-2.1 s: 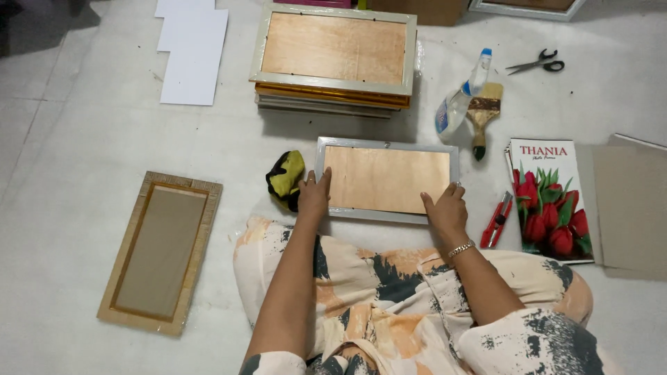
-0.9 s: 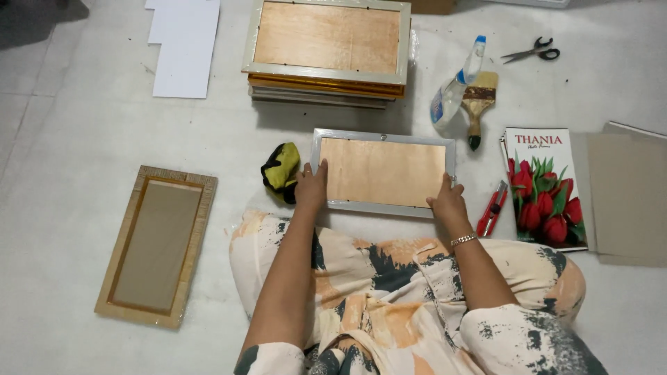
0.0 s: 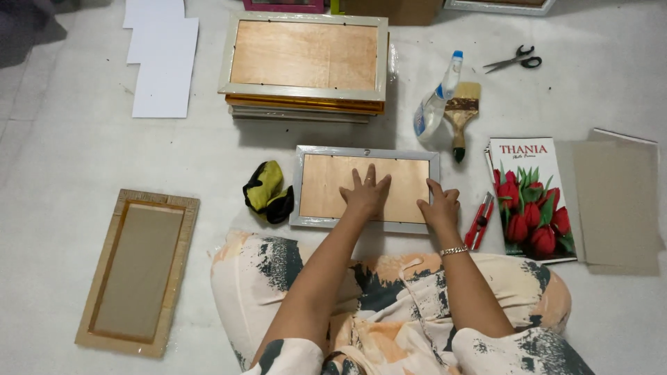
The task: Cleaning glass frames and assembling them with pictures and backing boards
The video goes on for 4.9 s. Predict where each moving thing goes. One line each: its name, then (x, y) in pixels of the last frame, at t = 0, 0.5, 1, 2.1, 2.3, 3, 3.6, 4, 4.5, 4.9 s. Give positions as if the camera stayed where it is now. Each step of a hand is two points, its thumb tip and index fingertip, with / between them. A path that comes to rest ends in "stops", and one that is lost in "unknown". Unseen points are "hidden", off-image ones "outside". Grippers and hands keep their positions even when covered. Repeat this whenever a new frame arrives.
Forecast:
left hand: (379, 208)/(387, 177) (313, 210)/(294, 192) (327, 209)/(299, 185) (357, 226)/(346, 192) (356, 234)/(346, 191) (352, 234)/(345, 192) (331, 210)/(339, 204) (334, 204)/(338, 202) (337, 201)/(339, 196) (328, 208)/(336, 187)
right hand: (417, 203)/(429, 182) (427, 200)/(436, 190) (423, 206)/(435, 194) (391, 175)/(394, 161) (392, 174)/(395, 162) (391, 171)/(395, 170) (399, 192)/(405, 173) (392, 208)/(400, 190) (392, 213)/(398, 194) (440, 170)/(441, 164)

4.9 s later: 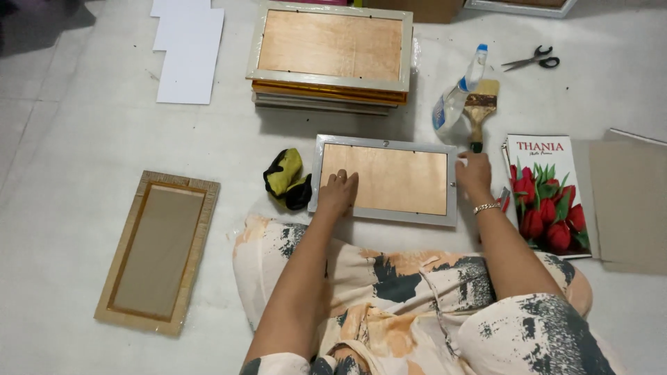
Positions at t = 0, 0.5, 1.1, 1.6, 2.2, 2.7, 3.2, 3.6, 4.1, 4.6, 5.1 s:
wide wooden-handled paintbrush: (479, 110) (481, 114) (486, 170) (473, 194) (461, 185) (465, 187) (461, 163) (455, 169) (394, 189) (340, 171) (338, 188)
left hand: (345, 197)/(353, 176) (344, 200)/(350, 160) (342, 211)/(337, 161) (345, 207)/(329, 162) (339, 198)/(327, 162) (345, 210)/(326, 163) (346, 214)/(326, 165) (348, 212)/(327, 165) (328, 195)/(308, 164) (295, 178)/(290, 173) (293, 176)/(291, 172)
right hand: (458, 163)/(459, 157) (465, 156)/(474, 149) (510, 147)/(514, 143) (466, 188)/(462, 182) (443, 181)/(459, 180) (453, 180)/(468, 181) (460, 151)/(469, 161) (440, 170)/(453, 157) (398, 194)/(398, 189) (345, 170)/(346, 156) (337, 174)/(339, 173)

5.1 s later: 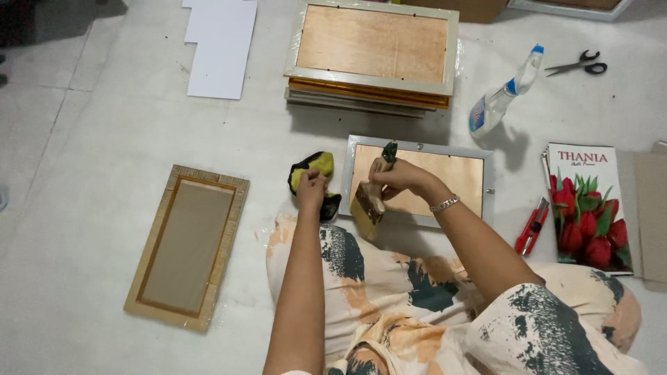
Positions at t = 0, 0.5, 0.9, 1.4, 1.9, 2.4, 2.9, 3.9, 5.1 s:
wide wooden-handled paintbrush: (372, 194) (359, 133) (419, 148) (480, 203) (447, 199) (419, 193) (399, 191) (371, 182) (481, 174)
right hand: (370, 179)/(371, 177) (366, 144)/(363, 124) (428, 160)/(426, 146) (493, 206)/(480, 197) (460, 198)/(448, 194) (426, 194)/(418, 192) (406, 193)/(396, 189) (375, 181)/(367, 176) (476, 168)/(485, 160)

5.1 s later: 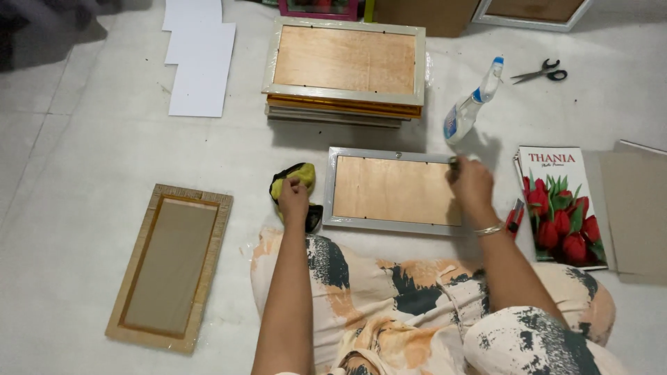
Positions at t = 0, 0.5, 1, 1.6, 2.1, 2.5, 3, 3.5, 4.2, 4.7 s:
wide wooden-handled paintbrush: (455, 179) (334, 173) (477, 196) (339, 201) (441, 205) (458, 215) (430, 203) (405, 195) (371, 197) (351, 202)
right hand: (450, 174)/(458, 166) (332, 170)/(335, 167) (477, 191)/(484, 192) (340, 201)/(341, 194) (447, 203)/(445, 196) (471, 213)/(464, 202) (438, 197)/(432, 192) (414, 191)/(408, 186) (376, 191)/(370, 184) (354, 204)/(351, 198)

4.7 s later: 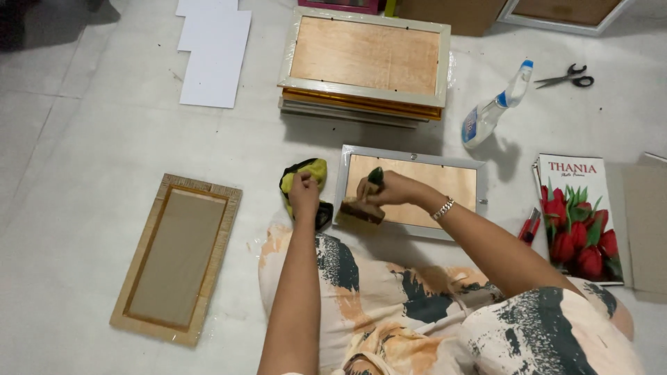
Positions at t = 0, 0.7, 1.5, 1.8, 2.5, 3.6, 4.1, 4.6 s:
wide wooden-handled paintbrush: (364, 203) (378, 141) (482, 190) (376, 179) (520, 213) (477, 223) (572, 166) (550, 159)
right hand: (367, 205)/(364, 198) (379, 139)/(377, 132) (460, 174)/(467, 167) (362, 175)/(364, 167) (506, 203)/(515, 204) (462, 208)/(465, 201) (531, 179)/(531, 165) (523, 191)/(513, 173)

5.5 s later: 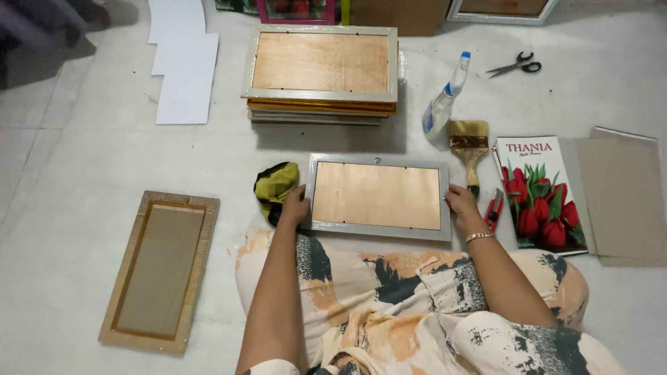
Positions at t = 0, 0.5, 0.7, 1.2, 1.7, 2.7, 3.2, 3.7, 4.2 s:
gold picture frame with grey and wood back: (377, 196) (386, 162) (387, 162) (386, 191) (380, 190) stops
wide wooden-handled paintbrush: (470, 151) (470, 151) (470, 151) (470, 151) (470, 151) (470, 151) (470, 151) (470, 151) (481, 159)
left hand: (309, 199)/(307, 185) (305, 186)/(299, 164) (299, 176)/(297, 166) (301, 189)/(301, 184) (311, 196)/(307, 184) (314, 208)/(305, 188) (335, 229)/(307, 184) stops
right hand: (444, 192)/(447, 184) (476, 167)/(477, 154) (486, 169)/(482, 159) (468, 184)/(465, 182) (452, 193)/(455, 184) (438, 205)/(444, 188) (439, 201)/(445, 188) (469, 186)/(477, 174) (501, 167)/(513, 156)

